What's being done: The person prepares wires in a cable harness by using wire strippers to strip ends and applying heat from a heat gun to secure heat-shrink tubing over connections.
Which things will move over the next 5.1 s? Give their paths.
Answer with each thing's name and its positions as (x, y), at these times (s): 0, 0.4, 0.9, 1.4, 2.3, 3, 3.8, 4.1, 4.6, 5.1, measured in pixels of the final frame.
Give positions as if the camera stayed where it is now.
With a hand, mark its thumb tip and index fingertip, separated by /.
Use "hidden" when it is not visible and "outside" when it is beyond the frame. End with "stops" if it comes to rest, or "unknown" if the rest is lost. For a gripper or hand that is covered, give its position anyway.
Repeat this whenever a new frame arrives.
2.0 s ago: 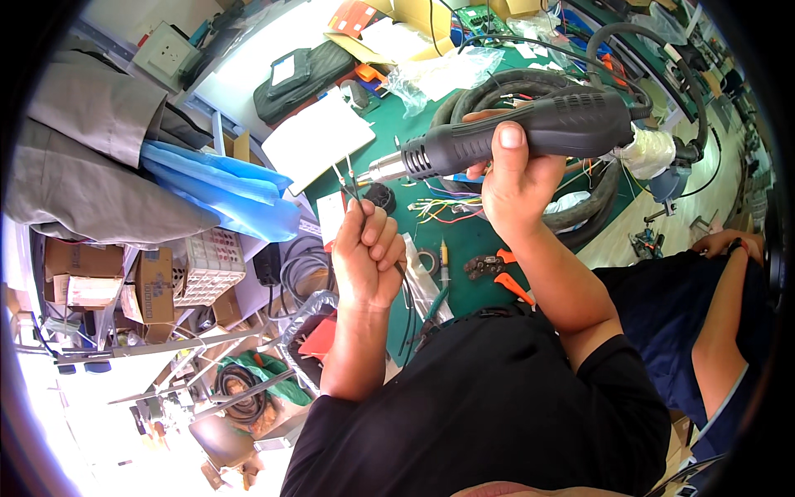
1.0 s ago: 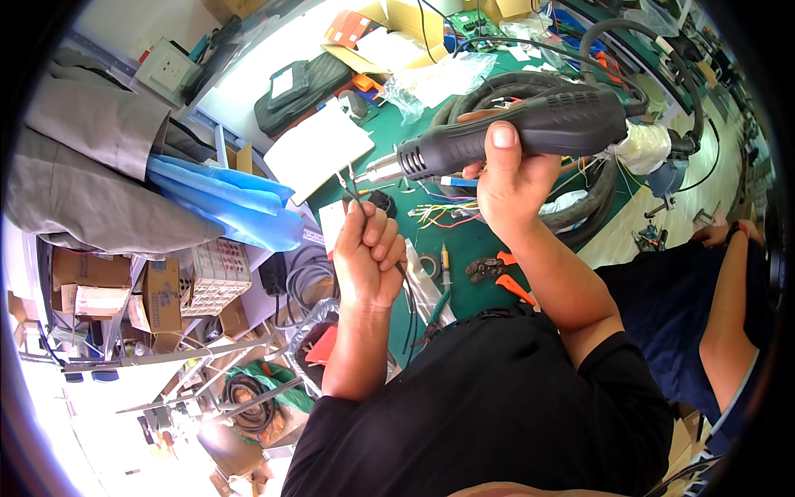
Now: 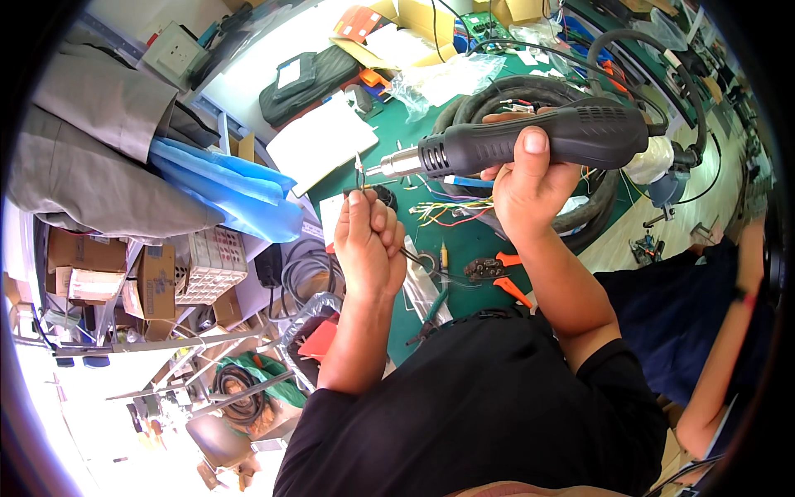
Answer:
pair of thin black wires with terminals: (360, 189) (360, 189) (358, 190) (361, 192) (358, 193) (360, 193) (366, 197) (367, 194) (367, 201) (377, 205)
left hand: (353, 192)/(374, 200) (352, 193)/(374, 199) (354, 193)/(372, 197) (364, 197)/(369, 202) (349, 199)/(373, 200) (354, 199)/(372, 202) (374, 203)/(368, 209) (373, 202)/(369, 207) (371, 206)/(373, 210) (380, 213)/(373, 217)
right hand: (529, 131)/(530, 107) (524, 125)/(527, 107) (524, 121)/(533, 104) (531, 124)/(537, 102) (546, 119)/(530, 115) (548, 120)/(540, 102) (540, 127)/(537, 106) (543, 129)/(539, 107) (539, 130)/(539, 109) (528, 139)/(538, 112)

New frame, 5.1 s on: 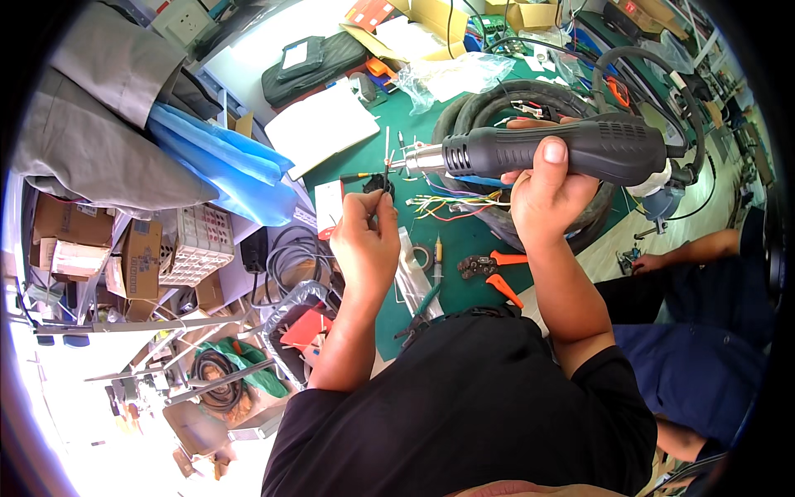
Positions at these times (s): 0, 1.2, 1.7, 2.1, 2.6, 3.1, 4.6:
right hand: (552, 136)/(559, 112) (550, 143)/(556, 115) (537, 146)/(548, 116) (534, 146)/(548, 114) (535, 143)/(548, 110) (529, 143)/(544, 112) (528, 139)/(541, 110)

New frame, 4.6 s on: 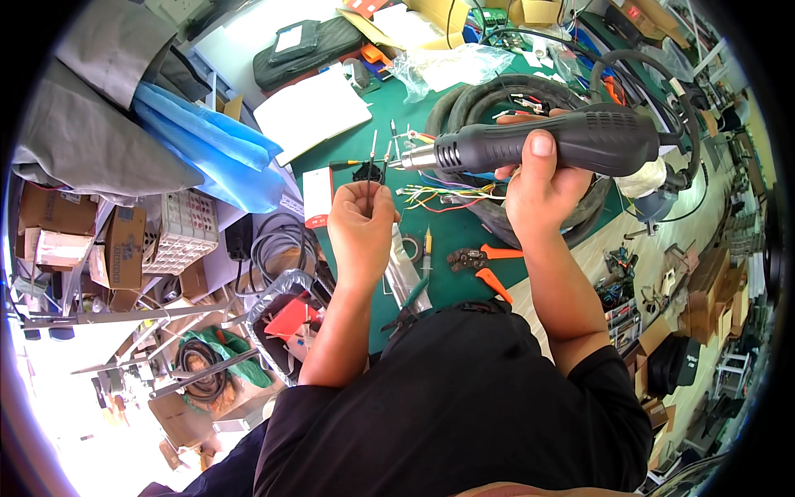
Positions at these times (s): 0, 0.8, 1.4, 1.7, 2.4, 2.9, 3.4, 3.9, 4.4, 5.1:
black heat gun: (520, 143) (516, 145) (511, 127) (503, 148) (550, 152) (558, 161) (545, 155) (540, 149) (550, 150) (556, 142)
pair of thin black wires with terminals: (371, 184) (371, 182) (345, 223) (356, 269) (395, 252) (402, 209) (390, 180) (404, 175) (407, 174) (408, 159)
left hand: (384, 186)/(379, 189) (377, 183)/(368, 189) (349, 229)/(350, 232) (363, 277)/(366, 275) (402, 256)/(397, 257) (402, 215)/(402, 216) (390, 181)/(397, 191) (402, 176)/(408, 189) (407, 175)/(412, 186) (410, 159)/(414, 172)
right hand: (538, 133)/(549, 104) (531, 134)/(549, 104) (529, 112)/(520, 84) (522, 128)/(500, 104) (570, 135)/(553, 108) (574, 146)/(572, 121) (560, 142)/(567, 118) (553, 139)/(564, 115) (566, 140)/(575, 117) (578, 132)/(577, 118)

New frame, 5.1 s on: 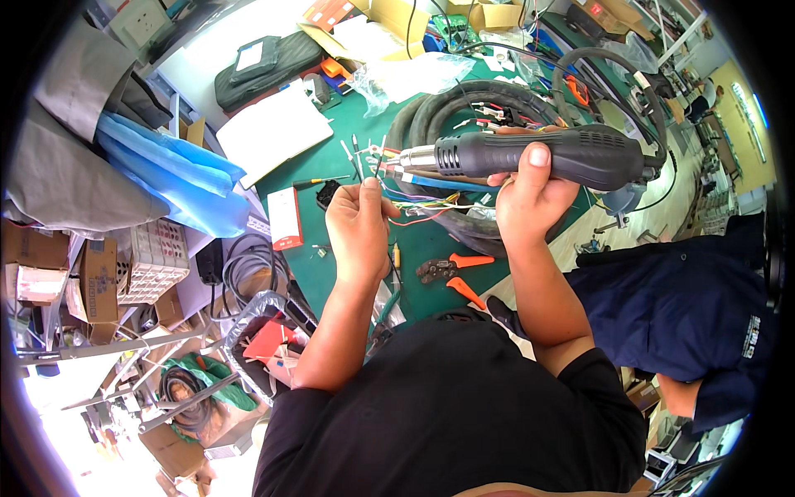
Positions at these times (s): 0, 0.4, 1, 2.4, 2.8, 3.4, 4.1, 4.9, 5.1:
black heat gun: (518, 153) (533, 155) (550, 172) (542, 165) (556, 180) (553, 178) (569, 184) (562, 155) (558, 172)
pair of thin black wires with terminals: (369, 179) (365, 179) (365, 187) (378, 182) (379, 178) (376, 180) (371, 182) (350, 182) (363, 190)
left hand: (370, 179)/(376, 191) (367, 179)/(369, 193) (371, 188)/(366, 201) (367, 183)/(386, 198) (379, 183)/(388, 200) (383, 186)/(383, 203) (372, 186)/(374, 204) (352, 188)/(358, 196) (366, 197)/(372, 202)
right hand: (540, 142)/(539, 126) (577, 150)/(563, 127) (612, 181)/(587, 140) (601, 164)/(575, 130) (609, 191)/(598, 146) (605, 186)/(595, 143) (608, 185)/(591, 155) (568, 144)/(568, 140) (582, 158)/(564, 149)

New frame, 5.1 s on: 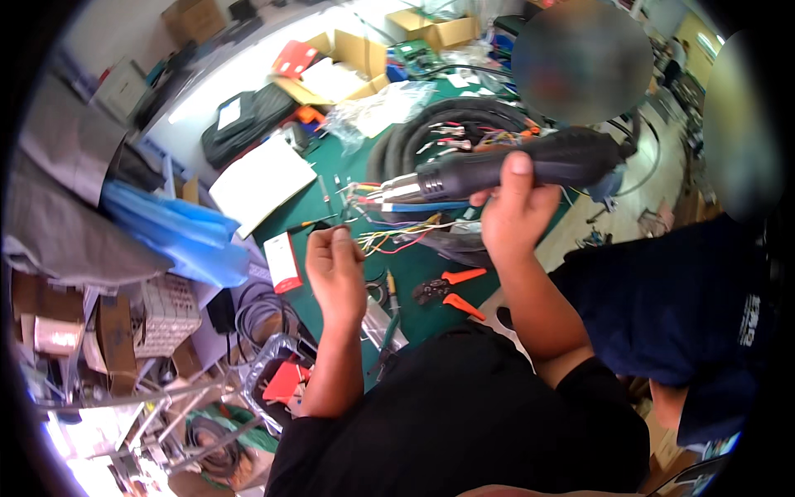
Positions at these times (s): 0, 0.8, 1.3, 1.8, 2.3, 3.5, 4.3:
black heat gun: (501, 169) (480, 164) (483, 163) (490, 163) (490, 169) (486, 168) (483, 165)
pair of thin black wires with terminals: (337, 225) (350, 221) (359, 221) (358, 221) (351, 219) stops
left hand: (340, 231)/(347, 235) (354, 227)/(356, 232) (362, 226)/(362, 233) (357, 230)/(354, 232) (351, 228)/(347, 229) (343, 219)/(359, 221) (347, 219)/(367, 224)
right hand: (518, 150)/(503, 146) (504, 148)/(497, 133) (511, 149)/(497, 134) (516, 147)/(510, 129) (517, 153)/(516, 133) (505, 155)/(506, 136) (503, 151)/(501, 134)

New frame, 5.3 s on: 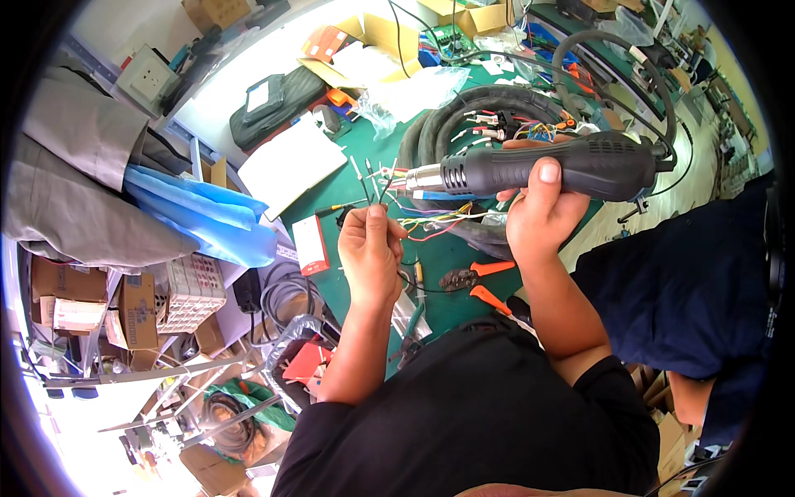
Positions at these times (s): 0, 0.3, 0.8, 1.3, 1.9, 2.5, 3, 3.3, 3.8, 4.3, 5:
black heat gun: (524, 168) (525, 167) (526, 163) (521, 163) (518, 160) (518, 165) (518, 165) (517, 169) (548, 160) (578, 156) (583, 145)
pair of thin black wires with terminals: (375, 204) (376, 203) (383, 204) (376, 206) (379, 204) (392, 208) (390, 208) (382, 206) (356, 207) (336, 182) (342, 156)
left hand: (373, 206)/(385, 211) (375, 206)/(384, 214) (386, 208)/(386, 217) (377, 208)/(383, 217) (378, 209)/(384, 213) (394, 214)/(389, 220) (389, 213)/(388, 219) (381, 210)/(383, 216) (355, 210)/(361, 213) (335, 182)/(344, 184) (342, 153)/(345, 159)
right hand: (549, 155)/(552, 129) (549, 156)/(551, 130) (554, 151)/(547, 130) (549, 147)/(537, 133) (540, 146)/(538, 128) (535, 152)/(541, 128) (533, 152)/(542, 129) (542, 155)/(540, 137) (592, 139)/(566, 139) (605, 117)/(580, 115) (610, 103)/(583, 98)

